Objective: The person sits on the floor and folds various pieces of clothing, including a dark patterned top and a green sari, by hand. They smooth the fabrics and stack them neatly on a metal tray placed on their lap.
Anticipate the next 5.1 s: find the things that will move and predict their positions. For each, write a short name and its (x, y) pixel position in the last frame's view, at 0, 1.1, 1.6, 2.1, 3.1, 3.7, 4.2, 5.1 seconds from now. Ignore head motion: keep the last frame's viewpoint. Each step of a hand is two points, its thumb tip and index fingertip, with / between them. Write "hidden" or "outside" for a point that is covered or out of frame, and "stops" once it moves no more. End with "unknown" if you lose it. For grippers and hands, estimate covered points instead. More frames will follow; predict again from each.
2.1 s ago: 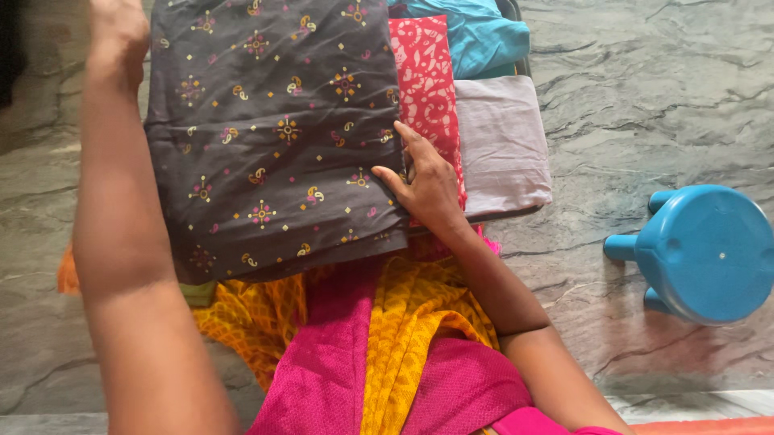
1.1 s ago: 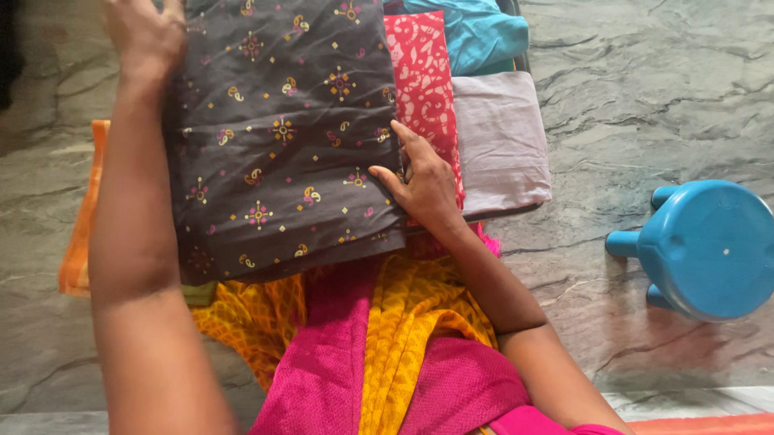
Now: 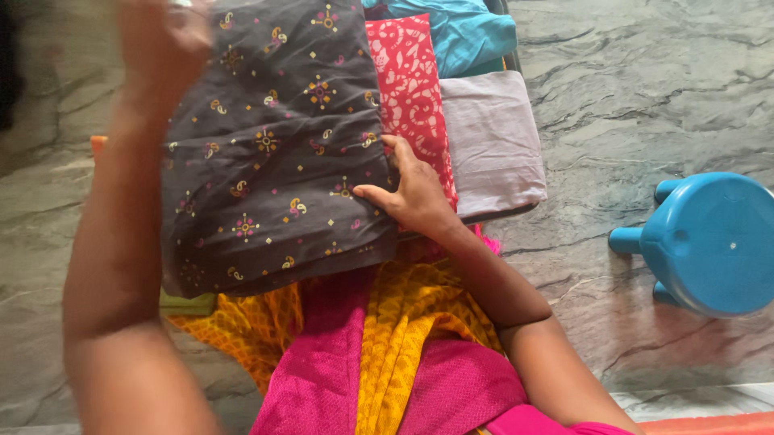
dark patterned top: (276, 145) (312, 32) (322, 150) (326, 69) (356, 97) (337, 138) (342, 131) (338, 125)
left hand: (197, 6)/outside (171, 171)/(184, 145) (218, 266)/(224, 237) (160, 58)/(131, 1) (200, 97)/(181, 60) (268, 292)/(271, 239) (393, 180)/(376, 121) (395, 188)/(370, 120)
right hand: (356, 189)/(382, 132) (402, 26)/(394, 7) (490, 204)/(484, 191) outside (521, 88)/(500, 80) (513, 219)/(489, 200) (375, 215)/(371, 162) (414, 40)/(432, 0)

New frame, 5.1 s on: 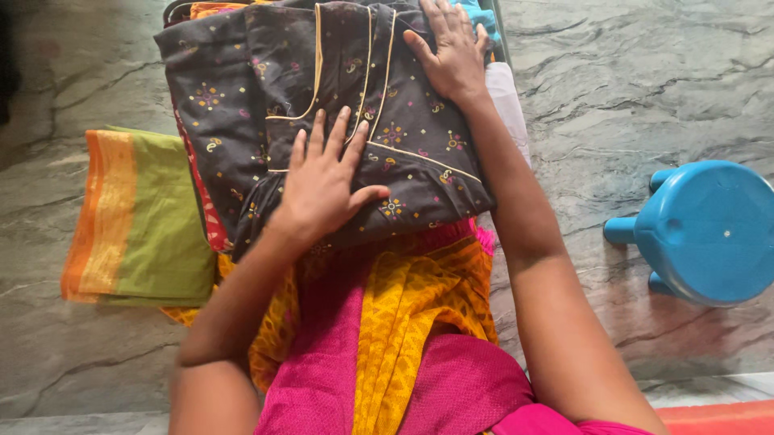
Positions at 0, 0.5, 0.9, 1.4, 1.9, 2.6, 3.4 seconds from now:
left hand: (390, 186)/(365, 118) (311, 35)/(283, 20) (290, 20)/(263, 6) (265, 32)/(242, 19) (240, 25)/(229, 6) (240, 24)/(226, 11) (459, 234)/(461, 152)

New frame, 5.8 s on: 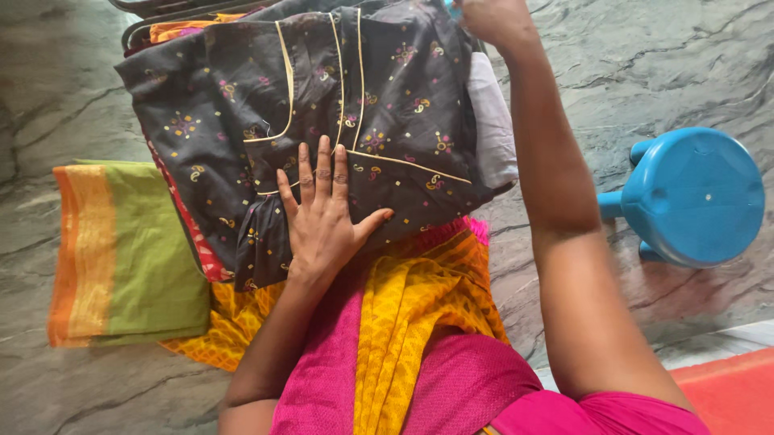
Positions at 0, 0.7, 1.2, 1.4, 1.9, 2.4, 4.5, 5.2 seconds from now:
dark patterned top: (312, 139) (326, 141) (336, 129) (332, 141) (325, 130) (322, 126) (317, 131) (323, 129)
left hand: (390, 212)/(335, 146) (318, 51)/(293, 10) (233, 23)/(194, 1) (257, 77)/(232, 47) (195, 26)/(150, 4) (200, 62)/(164, 22) (334, 223)/(284, 172) (335, 218)/(281, 170)

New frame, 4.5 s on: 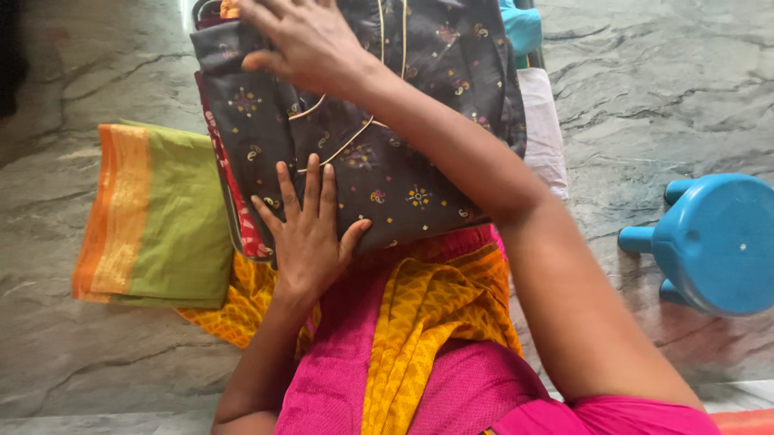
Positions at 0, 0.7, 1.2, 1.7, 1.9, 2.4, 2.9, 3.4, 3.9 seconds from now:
dark patterned top: (363, 127) (367, 126) (368, 129) (371, 128) (369, 128) (358, 127) (412, 107) (474, 105) (466, 103)
left hand: (368, 221)/(324, 164) (368, 216)/(322, 161) (314, 242)/(265, 220) (295, 246)/(246, 258) (283, 256)/(263, 278) (277, 255)/(286, 261) (380, 219)/(382, 191) (532, 234)/(515, 191) (483, 236)/(469, 161)

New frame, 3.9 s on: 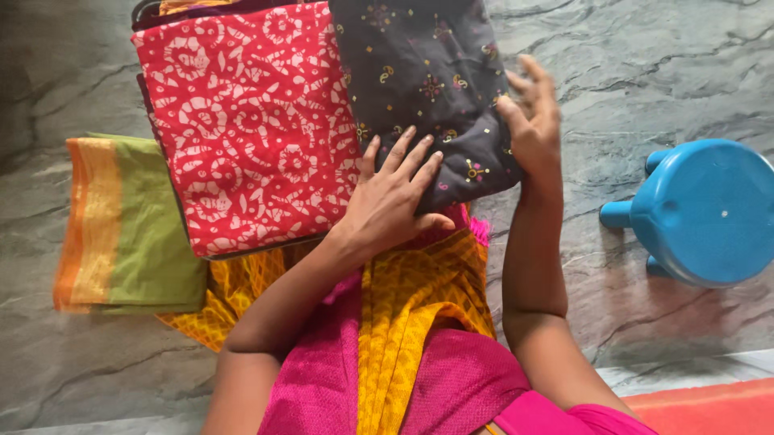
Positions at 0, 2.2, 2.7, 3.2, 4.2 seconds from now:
dark patterned top: (429, 94) (416, 107) (420, 107) (411, 106) (409, 107)
left hand: (453, 226)/(436, 153) (464, 71)/(450, 16) unknown
right hand: (504, 106)/(522, 63) (421, 178)/(427, 143) (417, 181)/(424, 145) (432, 204)/(446, 155) (393, 220)/(427, 167)

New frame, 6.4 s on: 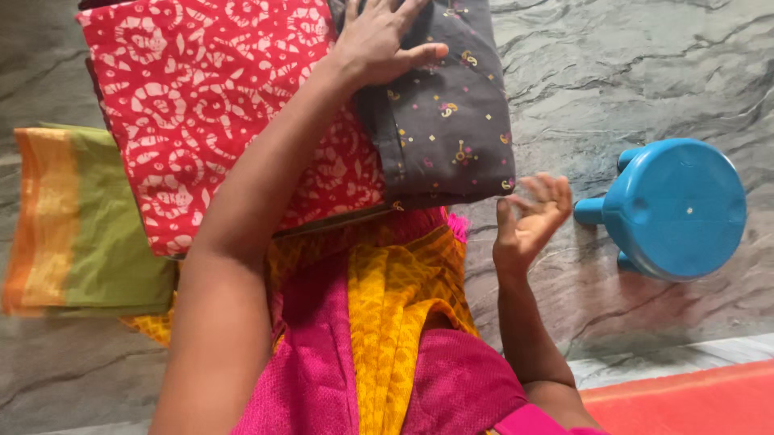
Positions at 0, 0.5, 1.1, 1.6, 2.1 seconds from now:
right hand: (502, 204)/(554, 183) (443, 200)/(455, 180) (490, 194)/(497, 182) (491, 180)/(492, 174) (494, 172)/(501, 152)

